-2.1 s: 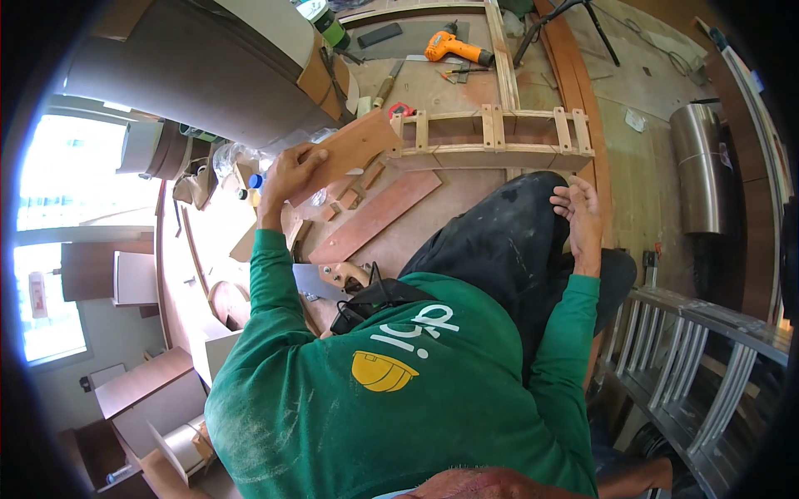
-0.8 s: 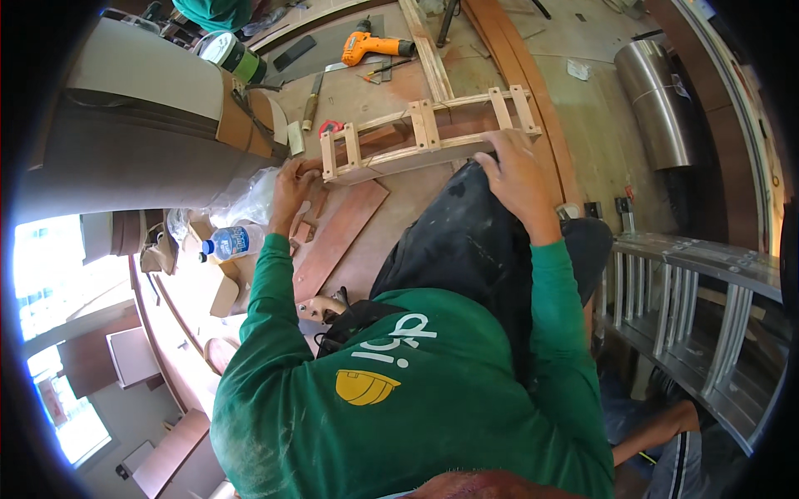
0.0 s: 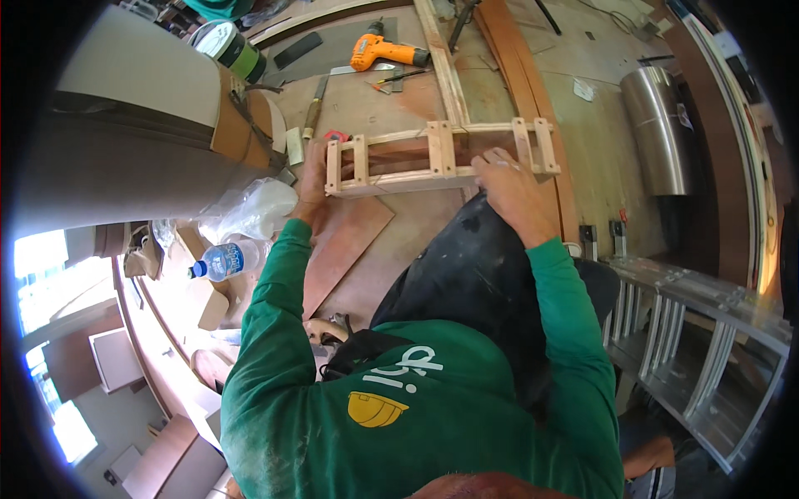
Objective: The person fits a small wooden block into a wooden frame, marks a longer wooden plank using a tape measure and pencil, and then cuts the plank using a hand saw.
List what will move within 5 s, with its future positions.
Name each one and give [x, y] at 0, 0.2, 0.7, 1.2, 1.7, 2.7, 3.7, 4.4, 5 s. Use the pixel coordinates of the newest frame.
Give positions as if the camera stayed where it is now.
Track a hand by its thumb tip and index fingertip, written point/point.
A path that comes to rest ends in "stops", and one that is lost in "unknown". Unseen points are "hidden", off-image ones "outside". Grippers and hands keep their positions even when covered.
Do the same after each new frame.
wooden box frame with cross slats: [441, 157] [446, 162] [444, 165] [443, 163] [442, 162] [661, 87] [684, 138] [481, 141] [437, 151]
short reddish-brown plank: [402, 150] [409, 160] [414, 163] [412, 152] [410, 155] [628, 74] [656, 124] [445, 134] [405, 151]
left hand: [346, 163]/[333, 144] [353, 171]/[339, 147] [347, 178]/[348, 173] [351, 177]/[352, 171] [347, 180]/[344, 174] [581, 88]/[575, 77] [588, 128]/[579, 122] [369, 147]/[361, 131] [346, 176]/[329, 154]
right hand: [483, 175]/[483, 174] [490, 184]/[489, 180] [464, 194]/[472, 169] [456, 198]/[475, 160] [460, 188]/[471, 158] unknown

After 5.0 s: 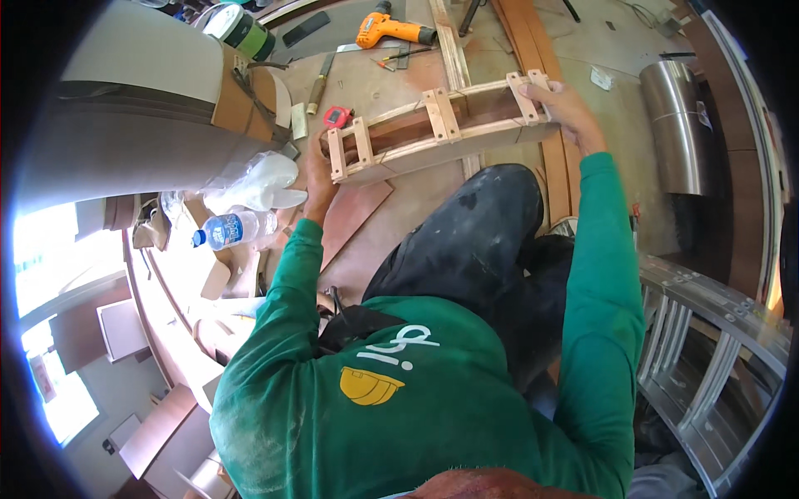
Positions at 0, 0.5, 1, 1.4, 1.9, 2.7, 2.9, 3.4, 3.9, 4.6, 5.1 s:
left hand: [349, 150]/[332, 128] [348, 163]/[347, 159] [330, 146]/[344, 149] [321, 142]/[360, 140] [322, 161]/[337, 157] [341, 249]/[317, 219] [341, 249]/[319, 218] [338, 257]/[320, 218] [344, 254]/[325, 216] [336, 262]/[324, 227] [301, 188]/[291, 175]
right hand: [524, 88]/[527, 96] [493, 127]/[505, 120] [455, 154]/[478, 128] [467, 154]/[494, 122] [482, 148]/[509, 106] [575, 177]/[596, 166] [578, 179]/[598, 168] [571, 176]/[592, 166] [545, 112]/[563, 109] [554, 113]/[558, 113] [550, 113]/[554, 111]

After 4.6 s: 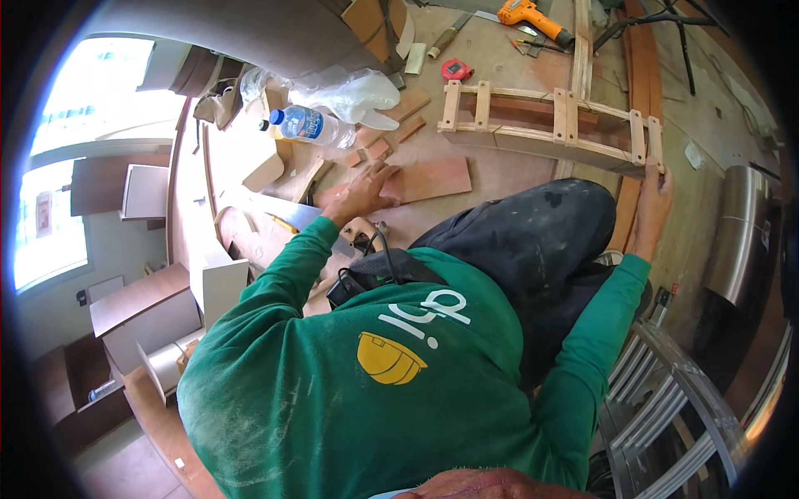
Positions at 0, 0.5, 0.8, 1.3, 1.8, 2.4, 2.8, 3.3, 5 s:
small flat wooden block: [401, 111] [398, 106] [407, 119] [398, 121] [416, 112] [419, 113] [410, 111] [423, 106] hidden
left hand: [395, 203]/[398, 166] [389, 121]/[384, 106] [396, 133]/[391, 118] [389, 127]/[390, 120] [407, 116]/[410, 103] [422, 120]/[428, 104] [415, 117]/[417, 110] [441, 114]/[443, 105] [444, 110]/[452, 110]

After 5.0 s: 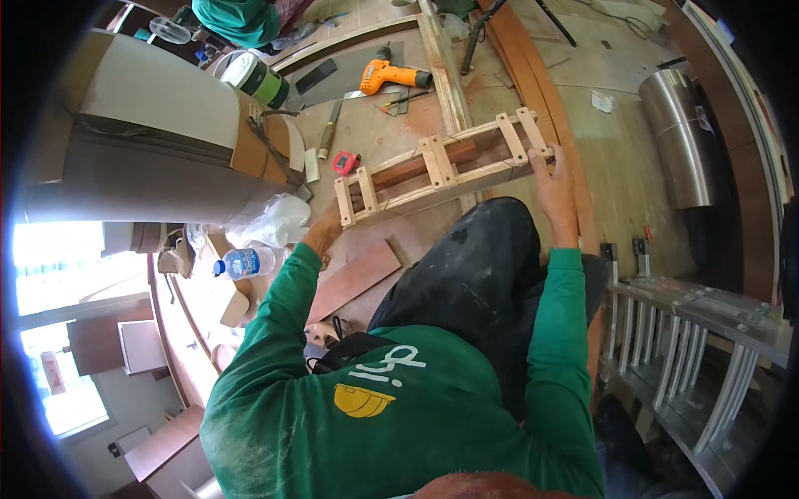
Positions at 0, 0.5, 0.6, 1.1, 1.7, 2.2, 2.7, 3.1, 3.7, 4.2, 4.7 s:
wooden box frame with cross slats: [441, 170] [441, 170] [440, 170] [439, 170] [444, 169] [443, 173] [442, 170] [439, 173] [442, 165] [414, 137] [407, 137]
short reddish-brown plank: [415, 167] [415, 167] [415, 167] [415, 167] [417, 167] [414, 170] [414, 170] [414, 106] stops
left hand: [355, 199]/[363, 195] [361, 201]/[371, 199] [362, 201]/[373, 200] [362, 203]/[373, 200] [374, 203]/[378, 196] [377, 205]/[382, 199] [376, 202]/[382, 197] [337, 191]/[331, 188] [418, 170]/[415, 144] [390, 132]/[395, 105] [393, 134]/[398, 105]
right hand: [532, 152]/[544, 147] [533, 151]/[546, 144] [534, 151]/[547, 144] [535, 153]/[554, 144] [462, 200]/[466, 171] [464, 192]/[464, 171] [466, 191]/[468, 179] [530, 215]/[541, 187] [555, 249]/[565, 233] [553, 248]/[563, 230] [496, 129]/[526, 122]

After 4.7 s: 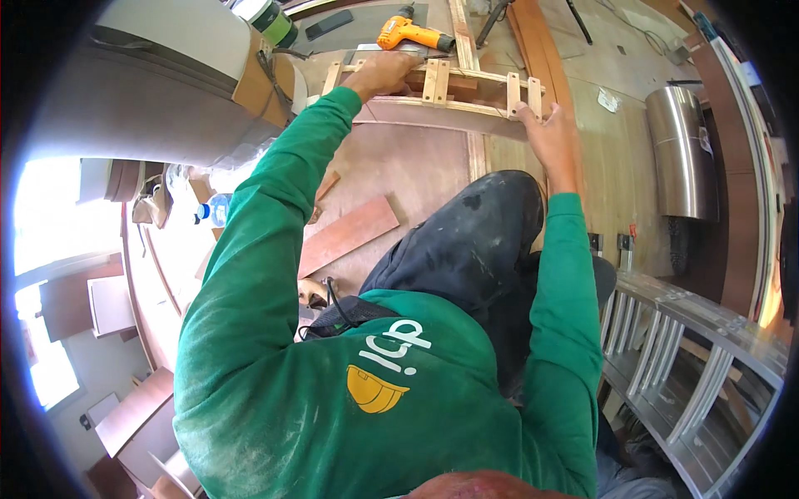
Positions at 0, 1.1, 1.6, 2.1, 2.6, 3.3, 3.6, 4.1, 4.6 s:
wooden box frame with cross slats: [433, 94] [474, 97] [469, 82] [464, 82] [464, 82] [464, 82] [464, 82] [453, 76] [440, 81]
hand saw with wooden handle: [305, 297] [305, 297] [305, 297] [305, 297] [251, 294] [290, 287] [460, 162] [572, 150] [554, 137]
left hand: [412, 90]/[422, 63] [353, 72]/[375, 77] [361, 63]/[379, 65] [316, 144]/[325, 141] [309, 321]/[309, 262] [355, 287]/[389, 208] [489, 258]/[576, 249] [422, 56]/[429, 29] [427, 62]/[427, 47]
right hand: [525, 105]/[551, 106] [562, 118]/[557, 128] [556, 105]/[551, 112] [595, 135]/[594, 139] [587, 157]/[589, 160] [421, 295]/[442, 229] [531, 284]/[532, 261] [595, 252]/[600, 246] [577, 242]/[581, 237]

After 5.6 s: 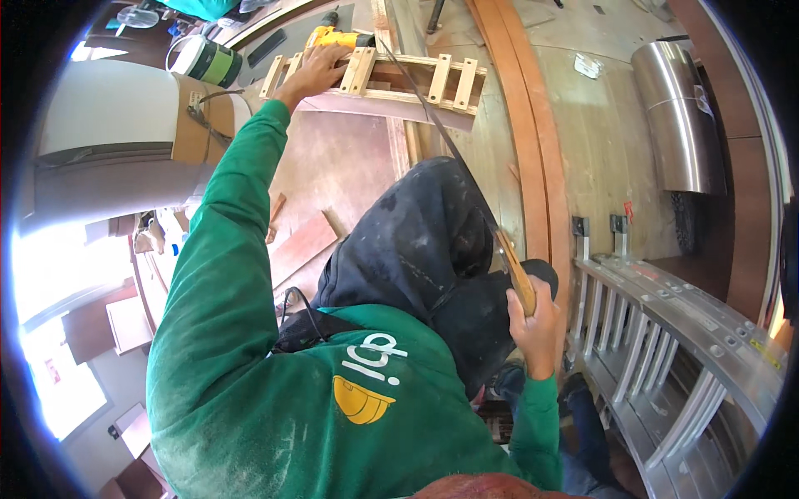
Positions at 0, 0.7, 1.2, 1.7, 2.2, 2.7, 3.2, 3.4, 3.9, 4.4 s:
hand saw with wooden handle: [464, 171] [469, 156] [474, 155] [472, 167] [461, 167] [462, 180] [493, 220] [382, 254] [360, 220] [379, 191]
left hand: [347, 64]/[353, 50] [273, 52]/[277, 31] [319, 51]/[324, 29] [362, 61]/[365, 49] [333, 60]/[338, 39] [317, 61]/[319, 39] [286, 56]/[284, 50] [280, 51]/[295, 65] [278, 54]/[287, 61] [232, 189]/[246, 181]
right hand: [509, 293]/[524, 276] [529, 300]/[541, 289] [532, 297]/[543, 286] [534, 301]/[543, 287] [521, 301]/[533, 285] [525, 316]/[539, 299] [530, 356]/[542, 337] [487, 336]/[496, 324] [500, 226]/[492, 249] [477, 217]/[479, 237]

